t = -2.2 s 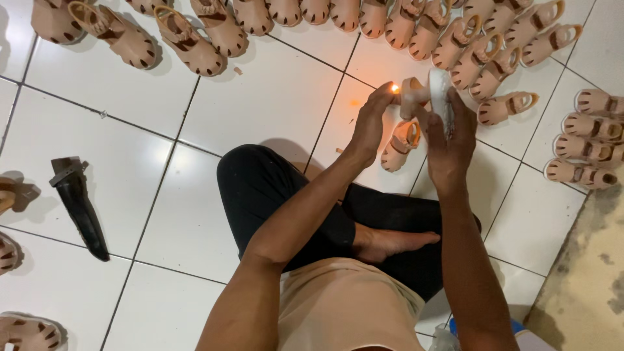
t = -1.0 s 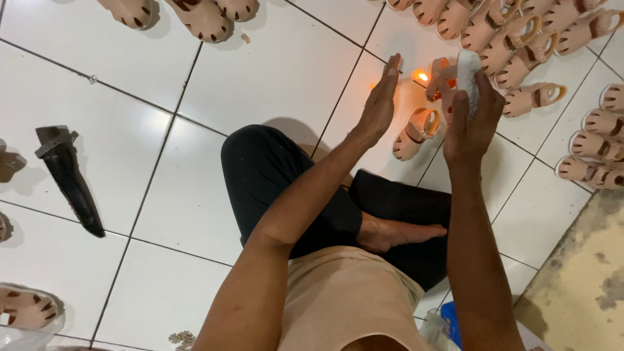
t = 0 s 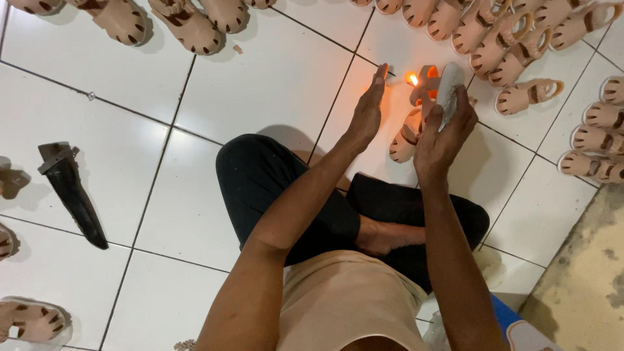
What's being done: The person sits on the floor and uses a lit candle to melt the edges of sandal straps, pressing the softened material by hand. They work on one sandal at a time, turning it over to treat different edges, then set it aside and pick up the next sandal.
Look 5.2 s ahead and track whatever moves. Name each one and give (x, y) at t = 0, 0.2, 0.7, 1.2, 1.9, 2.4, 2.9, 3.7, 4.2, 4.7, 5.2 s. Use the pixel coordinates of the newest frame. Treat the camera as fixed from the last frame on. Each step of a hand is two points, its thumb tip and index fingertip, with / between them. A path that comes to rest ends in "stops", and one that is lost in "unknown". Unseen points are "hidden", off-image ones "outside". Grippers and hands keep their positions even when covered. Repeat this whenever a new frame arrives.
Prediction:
tan sandal with white sole: (439, 93) (455, 95) (436, 81) (431, 78) (433, 103) (459, 154) (446, 170) (490, 224) (480, 215) (433, 205) (347, 98)
left hand: (379, 79)/(386, 65) (376, 76)/(383, 63) (375, 73)/(382, 61) (377, 66)/(382, 55) (413, 114)/(415, 89) (458, 167)/(447, 160) (443, 154)/(463, 161) (478, 260)/(497, 195) (468, 242)/(486, 181) (434, 224)/(441, 179) (334, 86)/(311, 69)
right hand: (437, 108)/(459, 90) (438, 114)/(485, 94) (428, 105)/(459, 76) (428, 99)/(452, 70) (426, 132)/(481, 90) (487, 153)/(480, 152) (515, 181)/(514, 159) (493, 215)/(510, 211) (496, 203)/(492, 200) (440, 188)/(434, 190) (425, 155)/(436, 150)

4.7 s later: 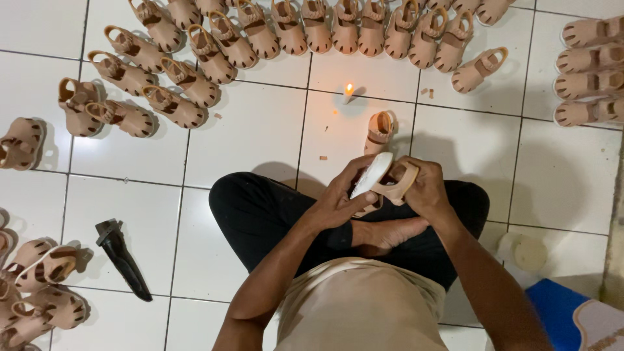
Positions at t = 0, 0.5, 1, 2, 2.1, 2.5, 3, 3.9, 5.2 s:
tan sandal with white sole: (382, 181) (300, 121) (287, 122) stops
tan sandal with white sole: (379, 134) (379, 134) (370, 158) (378, 79) (369, 72) (358, 73) (365, 68) (387, 72) (353, 106)
left hand: (374, 194)/(375, 156) (283, 115)/(266, 108) (358, 152)/(358, 147) (326, 80)/(328, 69) (323, 78)/(328, 67) (316, 81)/(323, 69) (318, 85)/(325, 73) (317, 88)/(323, 77) (340, 121)/(339, 100)
right hand: (390, 166)/(387, 170) (389, 146)/(403, 140) (363, 174)/(382, 158) (382, 77)/(388, 60) (372, 70)/(379, 53) (359, 68)/(361, 52) (367, 62)/(369, 50) (376, 98)/(393, 47) (348, 131)/(377, 84)

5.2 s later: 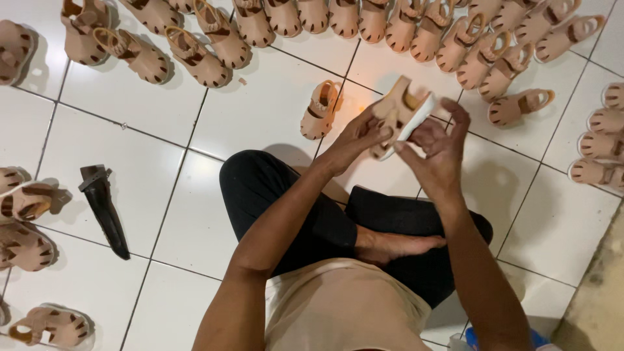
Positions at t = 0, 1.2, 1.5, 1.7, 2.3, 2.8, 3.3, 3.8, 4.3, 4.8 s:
tan sandal with white sole: (320, 110) (320, 110) (320, 110) (320, 110) (320, 110) (320, 110) (320, 110) (330, 109) (378, 162) (375, 176)
tan sandal with white sole: (402, 117) (393, 176) (401, 184) (415, 196) (418, 198) (413, 195) (413, 176) (399, 157) (426, 168) (407, 187)
left hand: (388, 131)/(386, 105) (387, 167)/(400, 151) (402, 193)/(408, 150) (409, 215)/(420, 162) (415, 220)/(422, 167) (409, 213)/(418, 165) (358, 141)/(345, 124) (337, 132)/(321, 113) (359, 176)/(376, 146) (357, 189)/(378, 161)
right hand: (396, 146)/(440, 104) (438, 188)/(435, 174) (430, 196)/(430, 179) (422, 203)/(434, 185) (429, 195)/(436, 186) (418, 194)/(429, 187) (435, 169)/(435, 169) (385, 180)/(418, 153) (438, 198)/(444, 159) (420, 211)/(424, 174)

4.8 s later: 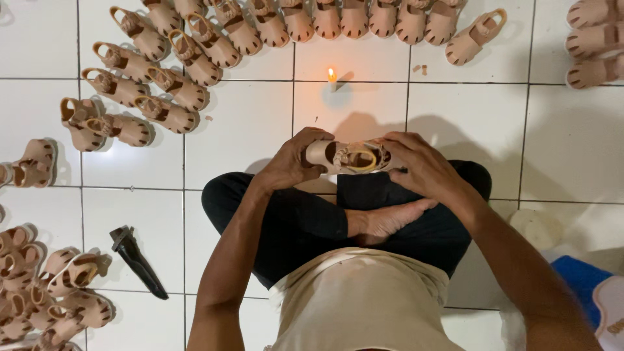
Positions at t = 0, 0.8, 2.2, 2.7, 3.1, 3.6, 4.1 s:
tan sandal with white sole: (333, 156) (417, 151) (606, 102) (600, 94) stops
tan sandal with white sole: (375, 156) (427, 182) outside outside stops
tan sandal with white sole: (475, 37) (475, 37) (475, 37) (479, 35) (473, 19) (384, 132) (378, 118)
tan sandal with white sole: (443, 20) (443, 20) (443, 20) (443, 20) (449, 14) (345, 132) (324, 137)
left hand: (321, 173)/(330, 141) (387, 155)/(407, 137) (526, 151)/(543, 127) (418, 139)/(422, 116) (373, 145)/(371, 130) (333, 113)/(358, 124) (303, 122)/(330, 112)
right hand: (394, 174)/(382, 137) (426, 208)/(425, 186) (623, 104)/outside (468, 40)/(494, 8) (458, 24)/(451, 19) (385, 126)/(384, 105) (346, 140)/(329, 137)

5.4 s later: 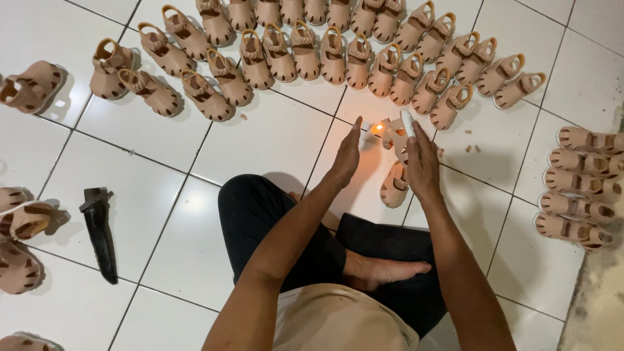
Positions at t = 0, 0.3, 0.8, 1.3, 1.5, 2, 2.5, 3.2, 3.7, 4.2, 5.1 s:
tan sandal with white sole: (398, 134) (401, 125) (398, 127) (404, 120) (397, 123) (401, 124) (389, 128) (405, 208) (416, 216) (432, 234) (431, 225)
left hand: (358, 121)/(361, 114) (357, 121)/(359, 114) (357, 125)/(360, 118) (349, 124)/(354, 118) (344, 122)/(349, 116) (347, 123)/(351, 118) (364, 137)/(357, 126) (379, 201)/(399, 185) (408, 214)/(418, 181) (419, 257)/(432, 201) (421, 248)/(431, 193)
right hand: (412, 139)/(416, 123) (415, 127)/(416, 111) (413, 129)/(414, 116) (396, 142)/(420, 109) (394, 142)/(412, 109) (401, 144)/(415, 111) (380, 154)/(415, 112) (432, 189)/(421, 186) (435, 211)/(437, 192) (427, 224)/(439, 219) (427, 227)/(439, 216)

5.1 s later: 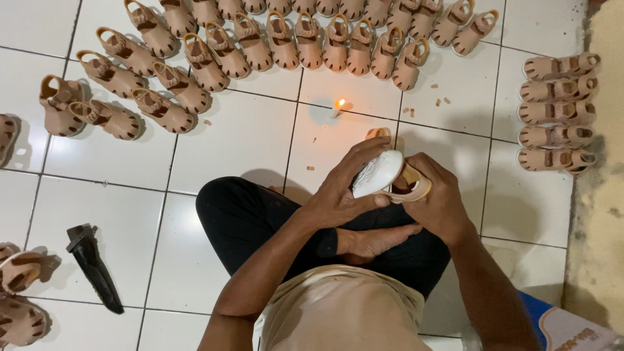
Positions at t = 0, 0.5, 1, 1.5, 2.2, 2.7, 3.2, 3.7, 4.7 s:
tan sandal with white sole: (378, 137) (378, 137) (378, 137) (387, 155) (391, 145) (372, 71) (356, 77) (355, 80) (371, 132)
tan sandal with white sole: (389, 176) (383, 175) (336, 154) (329, 152) (320, 150) (313, 151) (303, 132) stops
left hand: (388, 203)/(388, 147) (378, 187)/(380, 148) (319, 146)/(313, 137) (324, 164)/(315, 147) (375, 171)/(361, 143) (325, 176)/(332, 170) (320, 123)/(315, 103) (320, 128)/(316, 108) (368, 159)/(356, 114)
right hand: (396, 182)/(405, 169) (394, 179)/(392, 169) (382, 162)/(392, 152) (375, 178)/(387, 158) (386, 160)/(389, 148) (373, 83)/(386, 65) (363, 86)/(376, 71) (363, 89)/(376, 74) (421, 120)/(383, 119)

